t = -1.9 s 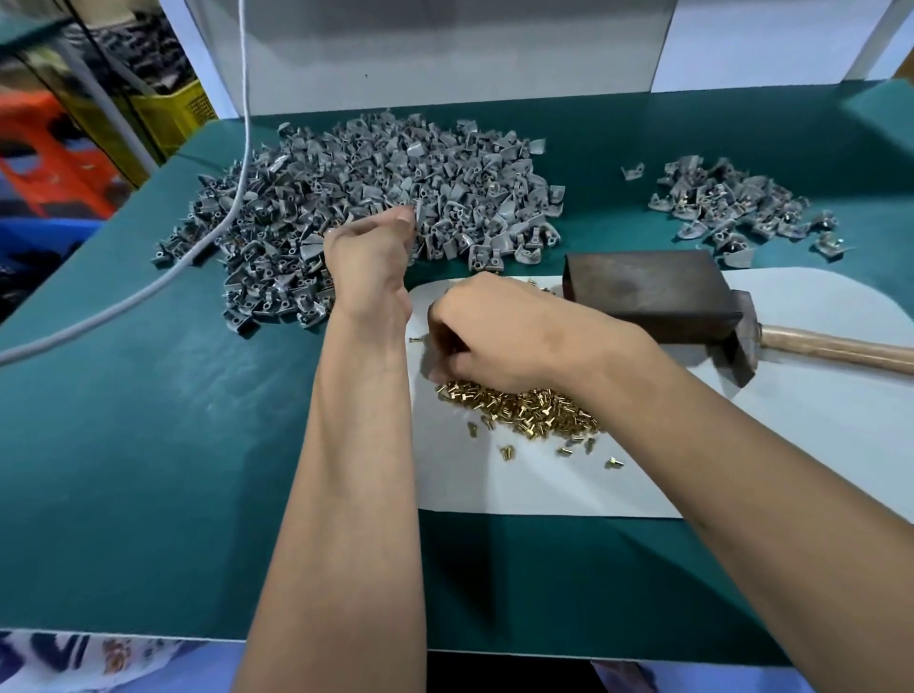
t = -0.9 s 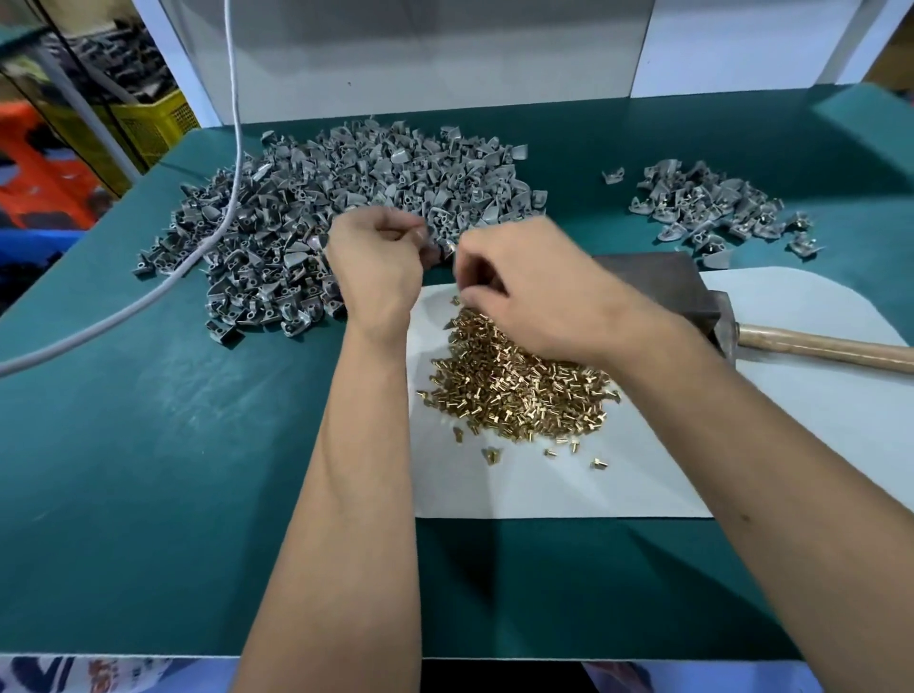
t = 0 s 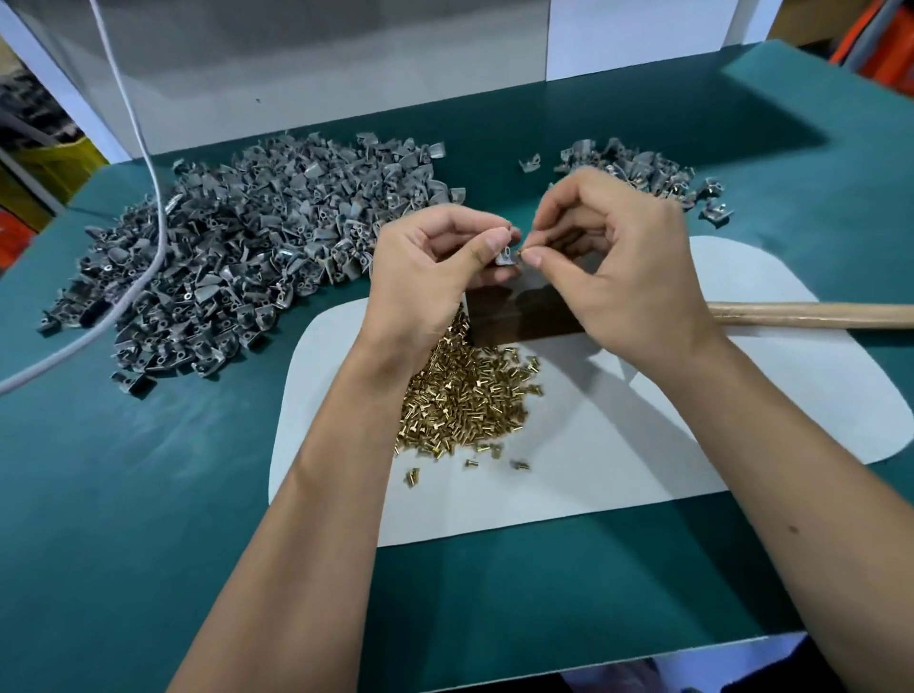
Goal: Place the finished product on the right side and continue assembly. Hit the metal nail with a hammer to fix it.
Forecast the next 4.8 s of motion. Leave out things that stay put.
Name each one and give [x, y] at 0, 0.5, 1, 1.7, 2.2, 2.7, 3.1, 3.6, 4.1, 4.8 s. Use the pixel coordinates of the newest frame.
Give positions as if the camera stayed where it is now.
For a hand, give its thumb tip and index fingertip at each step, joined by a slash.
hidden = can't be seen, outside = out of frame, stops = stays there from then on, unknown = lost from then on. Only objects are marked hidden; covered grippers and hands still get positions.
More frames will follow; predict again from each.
hammer with wooden handle: [764, 314] [764, 314] [764, 314] [764, 314] [764, 314] [764, 314] [764, 314] [764, 314] [764, 314] [618, 170]
small grey plastic part: [507, 254] [523, 248] [528, 250] [529, 239] [533, 230] [536, 232] [546, 237] [546, 246] [525, 239] [531, 268]
small brass nail: [520, 253] [533, 254] [535, 252] [535, 246] [539, 239] [542, 232] hidden hidden hidden [529, 261]
left hand: [497, 244]/[499, 233] [512, 264]/[512, 220] [518, 267]/[518, 228] [519, 262]/[517, 229] [502, 234]/[516, 223] [528, 254]/[525, 232] [536, 257]/[543, 239] [545, 274]/[550, 245] [527, 254]/[523, 235] [517, 274]/[520, 265]
right hand: [531, 251]/[541, 229] [542, 249]/[553, 229] [540, 247]/[556, 233] [547, 245]/[554, 230] [559, 224]/[553, 223] [562, 227]/[556, 230] [561, 233]/[553, 234] [567, 234]/[553, 238] [648, 276]/[653, 284] [610, 200]/[626, 239]

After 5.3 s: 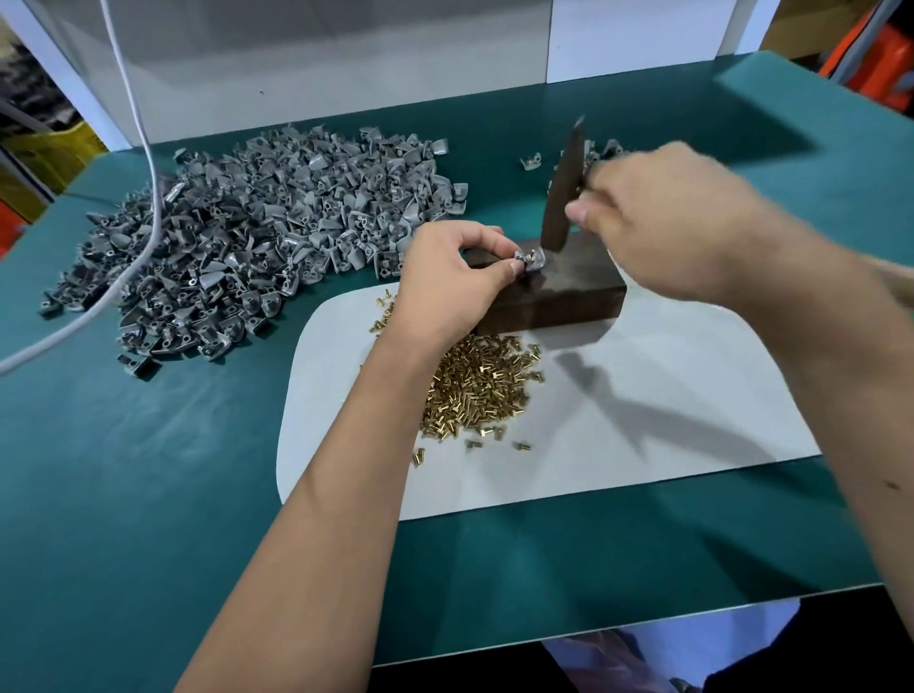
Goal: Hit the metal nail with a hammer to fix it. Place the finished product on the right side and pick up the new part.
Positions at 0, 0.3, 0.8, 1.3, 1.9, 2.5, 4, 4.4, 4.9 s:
hammer with wooden handle: [571, 186] [556, 196] [557, 195] [571, 167] [552, 193] [673, 196] [709, 308] stops
small grey plastic part: [531, 260] [530, 263] [527, 265] [528, 257] [528, 261] [528, 260] [619, 182] hidden hidden
left hand: [513, 266]/[516, 259] [513, 267]/[516, 260] [512, 266]/[514, 261] [513, 265]/[516, 259] [512, 267]/[512, 263] [514, 263]/[524, 259] [404, 266]/[406, 254] [384, 257]/[386, 237] [386, 299]/[381, 274]
right hand: [571, 193]/[607, 221] [557, 204]/[582, 222] [559, 201]/[577, 218] [584, 176]/[607, 194] [560, 200]/[584, 216] [654, 222]/[669, 227] [610, 169]/[627, 196] [407, 328]/[401, 332] [404, 270]/[401, 270]

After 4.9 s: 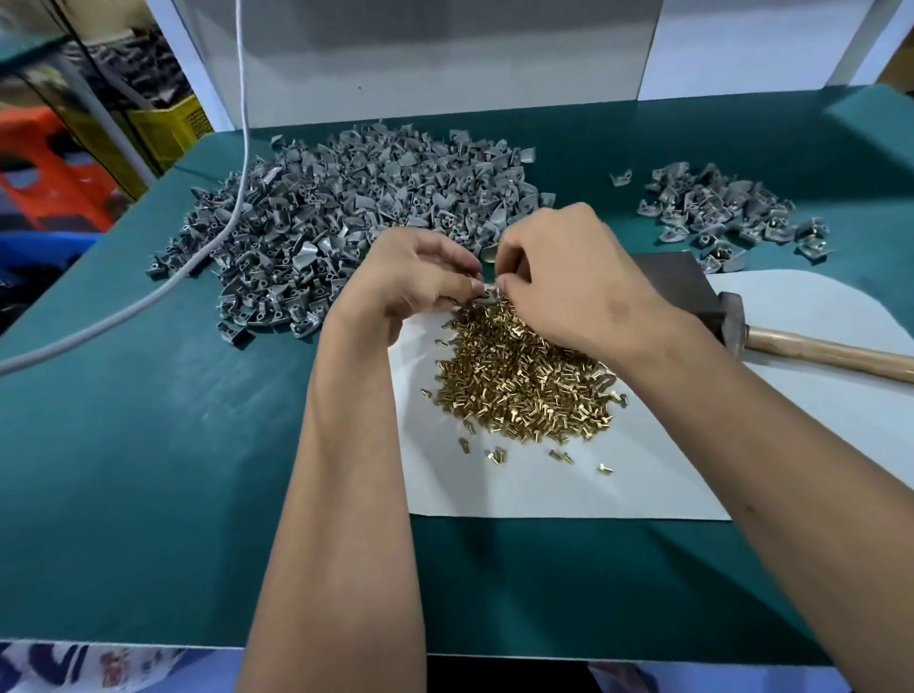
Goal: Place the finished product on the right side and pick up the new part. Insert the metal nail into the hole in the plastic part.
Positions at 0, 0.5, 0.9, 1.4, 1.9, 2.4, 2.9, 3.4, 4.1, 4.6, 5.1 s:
small grey plastic part: [487, 291] [464, 271] [447, 256] [425, 237] [577, 214] [632, 238] [642, 247] [643, 252] [648, 256] [632, 260] [629, 254]
left hand: [475, 300]/[475, 275] [437, 230]/[427, 228] [421, 213]/[422, 219] [423, 222]/[427, 226] [569, 239]/[572, 224] [623, 256]/[625, 238] [625, 261]/[631, 246] [633, 263]/[639, 251] [630, 268]/[645, 254] [634, 285]/[627, 248] [629, 274]/[625, 240]
right hand: [501, 274]/[497, 274] [496, 239]/[500, 237] [491, 268]/[481, 267] [499, 270]/[475, 267] [622, 215]/[621, 200] [656, 250]/[660, 220] [661, 247]/[698, 199] [664, 247]/[692, 211] [664, 257]/[688, 250] [660, 259]/[667, 237] [655, 254]/[649, 250]

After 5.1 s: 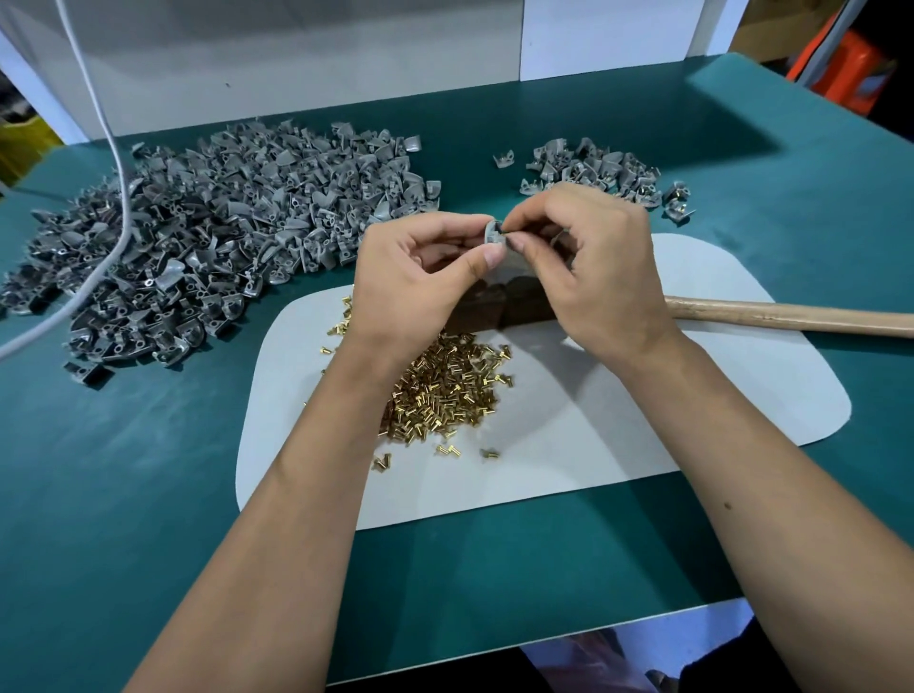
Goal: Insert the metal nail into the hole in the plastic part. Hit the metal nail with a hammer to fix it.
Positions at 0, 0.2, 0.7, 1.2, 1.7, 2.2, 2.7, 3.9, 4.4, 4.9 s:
hammer with wooden handle: [735, 313] [735, 313] [735, 313] [735, 313] [735, 313] [735, 313] [735, 313] [631, 304] [599, 143] [540, 202]
small grey plastic part: [494, 236] [493, 234] [488, 238] [489, 250] [494, 248] [491, 242] [493, 238] [503, 265] [505, 263] [501, 272]
left hand: [496, 255]/[489, 222] [496, 261]/[489, 215] [495, 269]/[486, 227] [501, 280]/[495, 249] [507, 274]/[507, 240] [499, 271]/[492, 238] [501, 270]/[493, 236] [495, 269]/[495, 259] [495, 274]/[495, 264] [488, 277]/[493, 264]
right hand: [517, 233]/[512, 229] [515, 236]/[513, 234] [511, 236]/[508, 239] [510, 248]/[504, 254] [516, 248]/[505, 250] [521, 234]/[504, 242] [516, 231]/[510, 238] [624, 317]/[629, 311] [580, 175]/[596, 220] [530, 222]/[558, 250]

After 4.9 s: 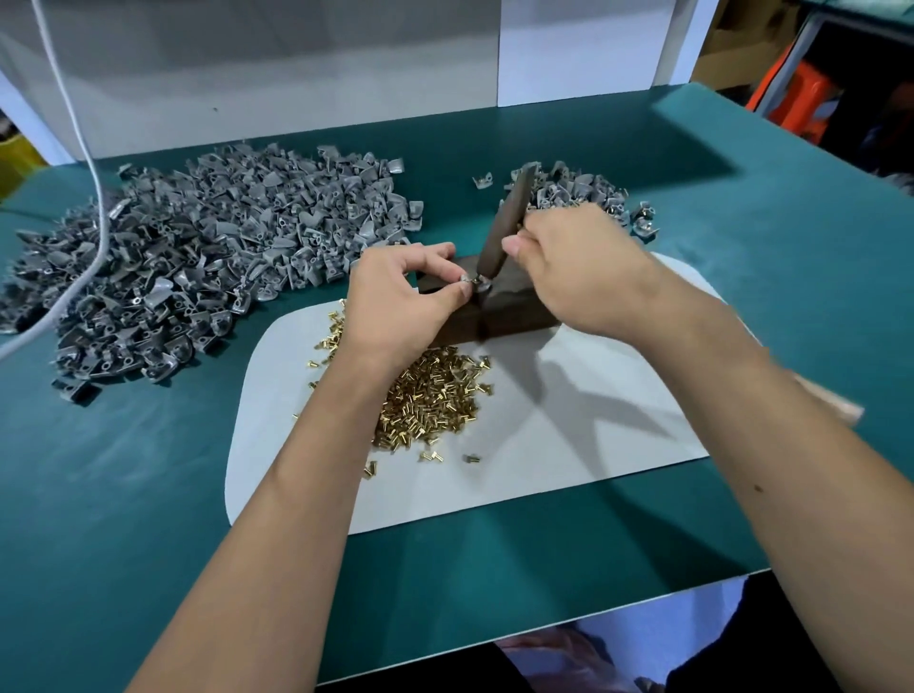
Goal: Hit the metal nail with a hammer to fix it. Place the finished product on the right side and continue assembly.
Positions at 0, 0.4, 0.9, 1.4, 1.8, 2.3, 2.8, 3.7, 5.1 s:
hammer with wooden handle: [511, 221] [509, 220] [501, 202] [517, 184] [521, 152] [585, 240] [579, 280] [741, 323] [741, 323]
small grey plastic part: [480, 286] [482, 284] [482, 281] [481, 277] [481, 280] [477, 277] [479, 271] [523, 224] hidden
left hand: [468, 290]/[472, 278] [468, 291]/[470, 281] [469, 289]/[473, 278] [471, 288]/[473, 278] [470, 287]/[472, 278] [465, 277]/[475, 278] [465, 275]/[472, 276] [441, 235]/[458, 254] [293, 228]/[315, 249]
right hand: [505, 239]/[532, 265] [510, 233]/[534, 253] [507, 222]/[517, 238] [521, 197]/[548, 225] [513, 184]/[531, 204] [578, 261]/[597, 257] [618, 288]/[597, 294] [523, 224]/[539, 223] [498, 215]/[490, 231]

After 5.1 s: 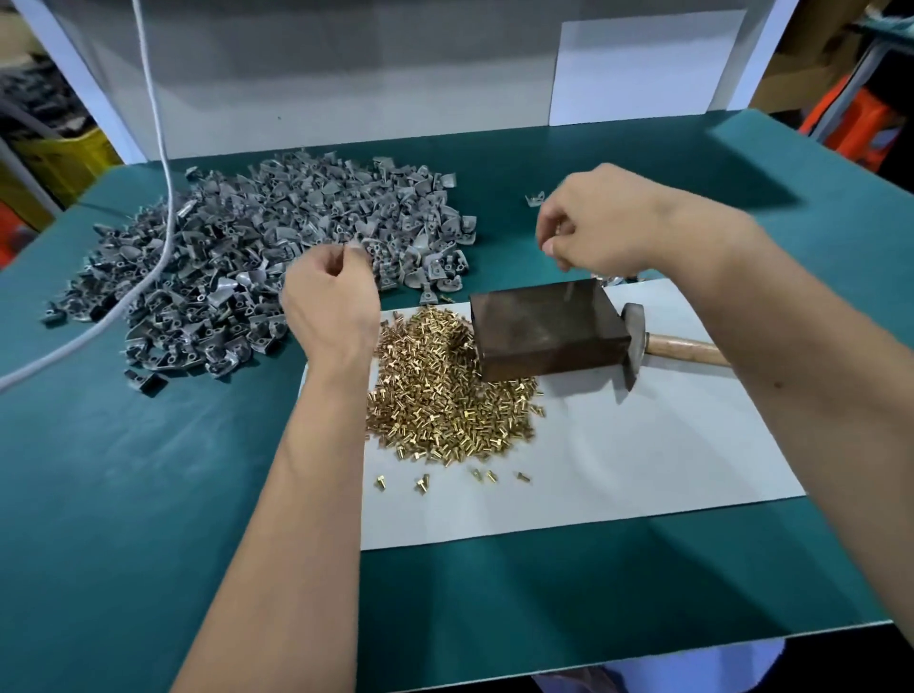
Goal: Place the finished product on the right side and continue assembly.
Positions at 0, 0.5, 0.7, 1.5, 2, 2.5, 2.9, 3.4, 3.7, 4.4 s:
small grey plastic part: hidden hidden hidden [386, 298] [375, 279] [356, 271] [355, 264] [354, 255] [353, 249] [495, 254]
left hand: [353, 242]/[372, 263] [389, 286]/[424, 273] [389, 290]/[410, 276] [366, 307]/[382, 284] [370, 286]/[369, 268] [351, 267]/[352, 261] [332, 264]/[334, 260] [329, 265]/[318, 255] [354, 258]/[356, 238] [490, 267]/[499, 234]
right hand: [553, 239]/[544, 254] [449, 280]/[448, 271] [444, 282]/[439, 277] [421, 275]/[422, 286] [414, 294]/[417, 305] [388, 300]/[383, 295] [391, 306]/[390, 310] [386, 324]/[375, 339] [424, 225]/[416, 227] [543, 260]/[550, 254]

